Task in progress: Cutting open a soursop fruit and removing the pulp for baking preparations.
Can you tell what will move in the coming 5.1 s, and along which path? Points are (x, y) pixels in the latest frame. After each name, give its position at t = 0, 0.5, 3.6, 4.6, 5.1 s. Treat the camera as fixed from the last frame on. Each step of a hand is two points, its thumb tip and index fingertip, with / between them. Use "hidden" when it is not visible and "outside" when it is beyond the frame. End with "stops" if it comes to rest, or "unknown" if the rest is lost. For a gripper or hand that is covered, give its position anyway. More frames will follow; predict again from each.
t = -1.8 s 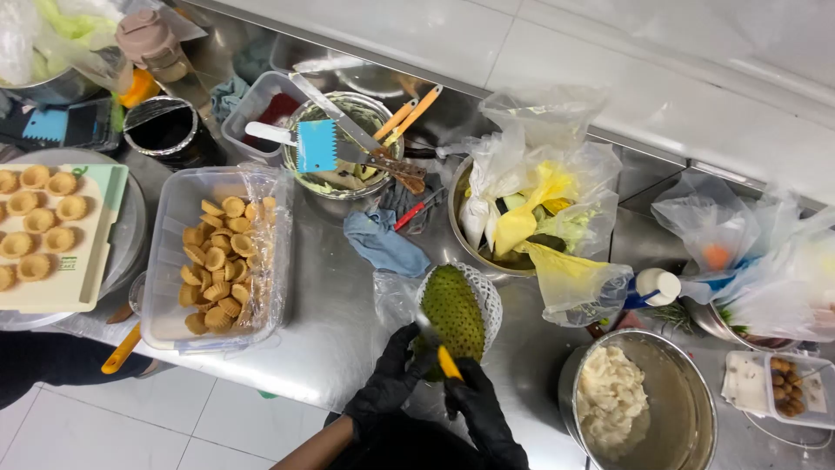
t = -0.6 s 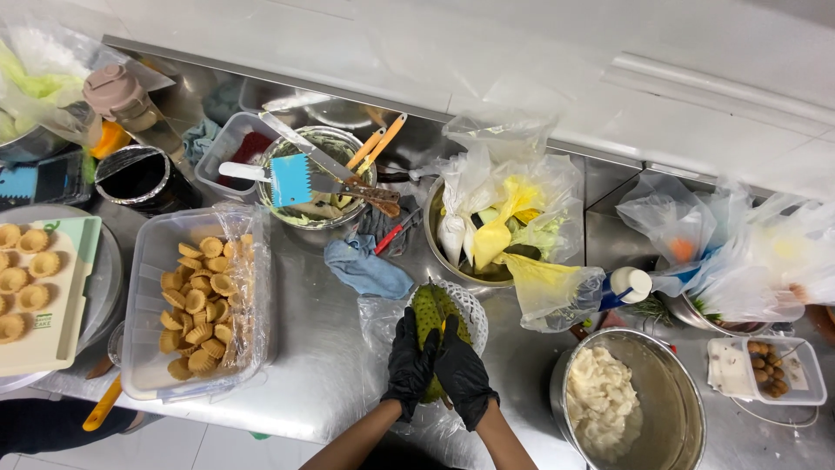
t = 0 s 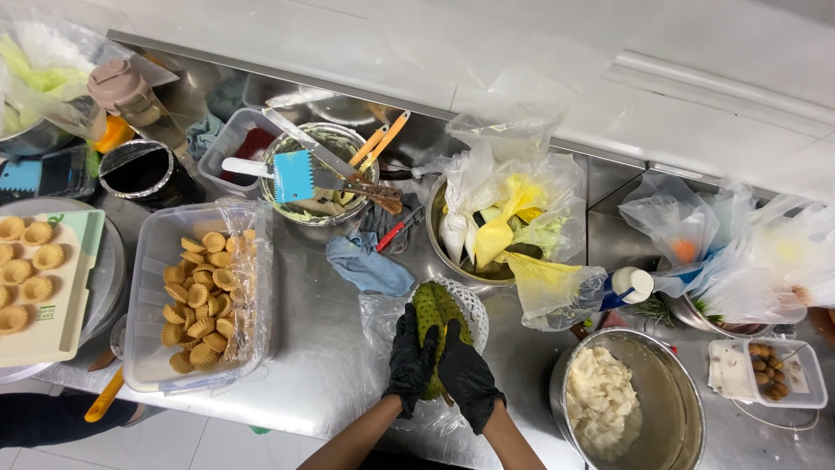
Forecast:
yellow-handled knife: hidden hidden (509, 439) (492, 381) (492, 381)
left hand: (435, 331)/(409, 304) (432, 331)/(409, 304) (449, 367)/(397, 321) (435, 363)/(403, 322) (438, 356)/(410, 315)
right hand: (440, 347)/(460, 317) (437, 345)/(446, 323) outside (433, 374)/(470, 330) (447, 369)/(469, 324)

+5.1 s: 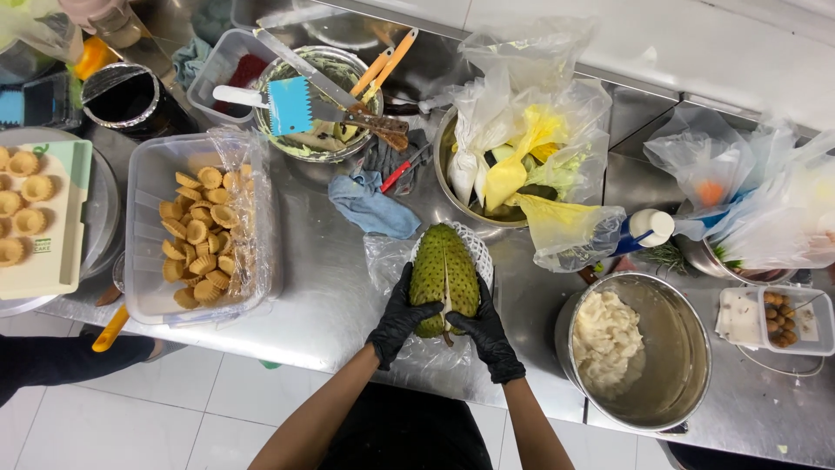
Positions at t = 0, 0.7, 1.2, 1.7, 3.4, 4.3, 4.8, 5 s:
green soursop fruit (stem-bearing part): (444, 278) (447, 263) (457, 260) (464, 263) (453, 254) (450, 255) (445, 269) (440, 280)
yellow-handled knife: (494, 331) (494, 331) (516, 351) (476, 320) hidden (482, 352) stops
left hand: (440, 306)/(412, 266) (443, 277)/(418, 230) (461, 274)/(428, 232) (469, 283)/(432, 240) (447, 269)/(426, 235) (433, 279)/(419, 240) (420, 288)/(407, 255) (432, 312)/(394, 256)
right hand: (449, 319)/(473, 275) (480, 315)/(504, 290) (500, 389)/(516, 361) (471, 370)/(484, 332) (490, 429)/(496, 406) (458, 301)/(458, 297) (443, 303)/(448, 310) (438, 316)/(443, 315)

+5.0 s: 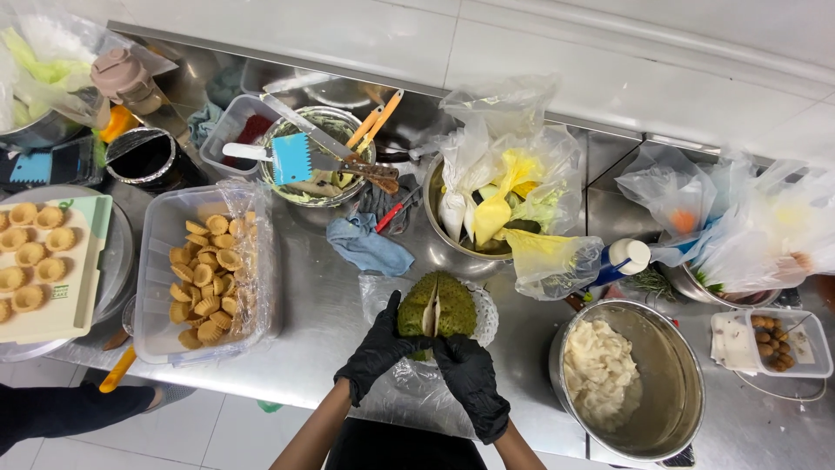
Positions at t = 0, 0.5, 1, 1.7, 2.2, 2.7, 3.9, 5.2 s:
green soursop fruit (stem-bearing part): (437, 313) (442, 314) (448, 319) (478, 324) (474, 327) (481, 321) (431, 295) (431, 295)
stemless soursop half: hidden hidden (413, 325) (386, 315) (374, 307) (349, 285) (379, 322) (400, 319)
yellow-handled knife: (475, 378) (475, 378) (475, 378) (475, 378) (475, 378) (475, 378) (492, 353) (416, 391)
white foam fruit net: (483, 313) (483, 313) (483, 313) (483, 313) (483, 313) (446, 339) (414, 275) (414, 275)
left hand: (430, 345)/(394, 292) (426, 341)/(405, 297) (405, 344)/(393, 304) (365, 324)/(364, 305) (351, 309)/(350, 293) (308, 294)/(313, 278) (374, 355)/(385, 343) (369, 329)/(408, 324)
right hand: (436, 347)/(440, 347) (457, 357)/(458, 350) (461, 365)/(460, 366) (522, 367)/(512, 363) (524, 366)/(515, 367) (527, 366)/(520, 356) (482, 390)/(486, 374) (434, 438)/(436, 404)

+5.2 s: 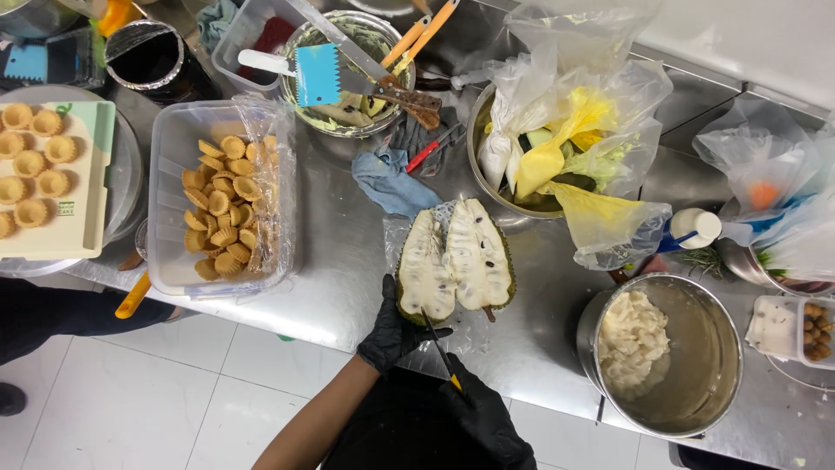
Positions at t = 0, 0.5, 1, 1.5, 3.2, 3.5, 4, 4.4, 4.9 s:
yellow-handled knife: (444, 355) (447, 357) (451, 347) (457, 344) (451, 334) (457, 334) (463, 323) (459, 318) (458, 307)
left hand: (390, 275)/(431, 273) (400, 280)/(432, 271) (406, 286)/(427, 273) (410, 281)/(431, 269) (401, 276)/(430, 262) (405, 276)/(431, 262) (401, 275)/(431, 263) stops
right hand: (448, 391)/(453, 357) (460, 395)/(456, 364) (466, 401)/(465, 358) (476, 398)/(475, 352) (447, 440)/(456, 408) (456, 373)/(467, 342) (492, 367)/(480, 338) (488, 359)/(477, 344) (499, 341)/(479, 305)

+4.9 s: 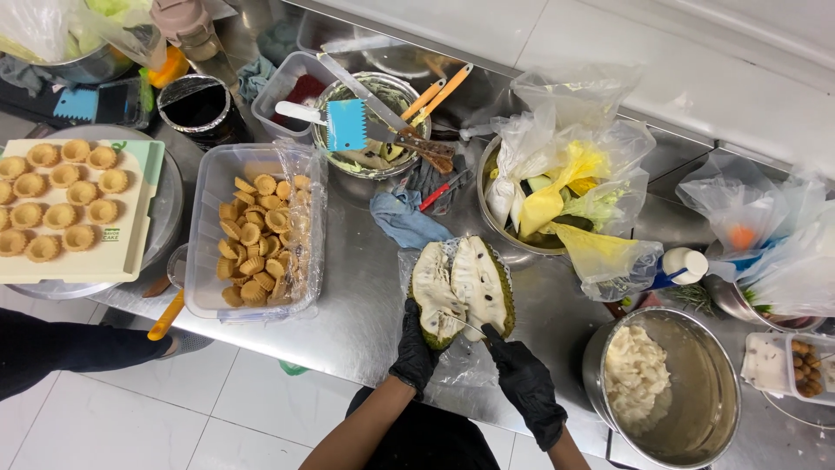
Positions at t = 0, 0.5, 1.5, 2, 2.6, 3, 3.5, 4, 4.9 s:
stemless soursop half: (436, 295) (430, 293) (424, 287) (419, 307) (422, 315) (426, 316) (379, 330) (378, 291) (380, 283)
yellow-handled knife: (470, 326) (470, 307) (466, 294) (519, 338) (526, 328) stops
white soursop core piece: hidden hidden hidden hidden hidden hidden (502, 299) (440, 250) (440, 250)
left hand: (410, 300)/(435, 289) (403, 299)/(433, 296) (396, 287)/(423, 290) (389, 303)/(414, 304) (393, 311)/(407, 305) (398, 313)/(409, 306) (346, 319)/(367, 318) (354, 302)/(376, 295) (445, 307)/(479, 327)
right hand: (506, 365)/(487, 329) (496, 332)/(482, 308) (497, 320)/(483, 297) (490, 350)/(501, 327) (430, 340)/(446, 338) (442, 342)/(460, 341) (504, 315)/(518, 317) (451, 296)/(464, 267) (482, 320)/(472, 337)

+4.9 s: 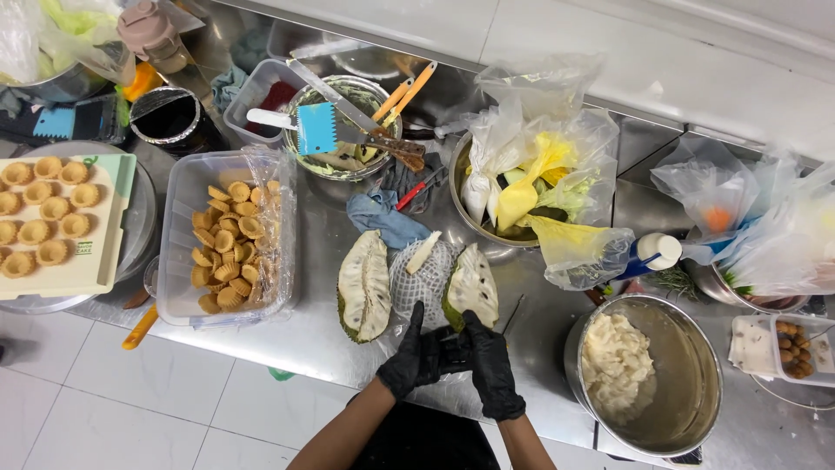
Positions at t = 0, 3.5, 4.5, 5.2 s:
green soursop fruit (stem-bearing part): (471, 287) (457, 309) (439, 298) (437, 299)
yellow-handled knife: (509, 321) hidden (448, 378) (454, 388)
left hand: (429, 309)/(465, 328) (438, 318)/(447, 309) (416, 304)/(442, 299) (414, 305)/(433, 296)

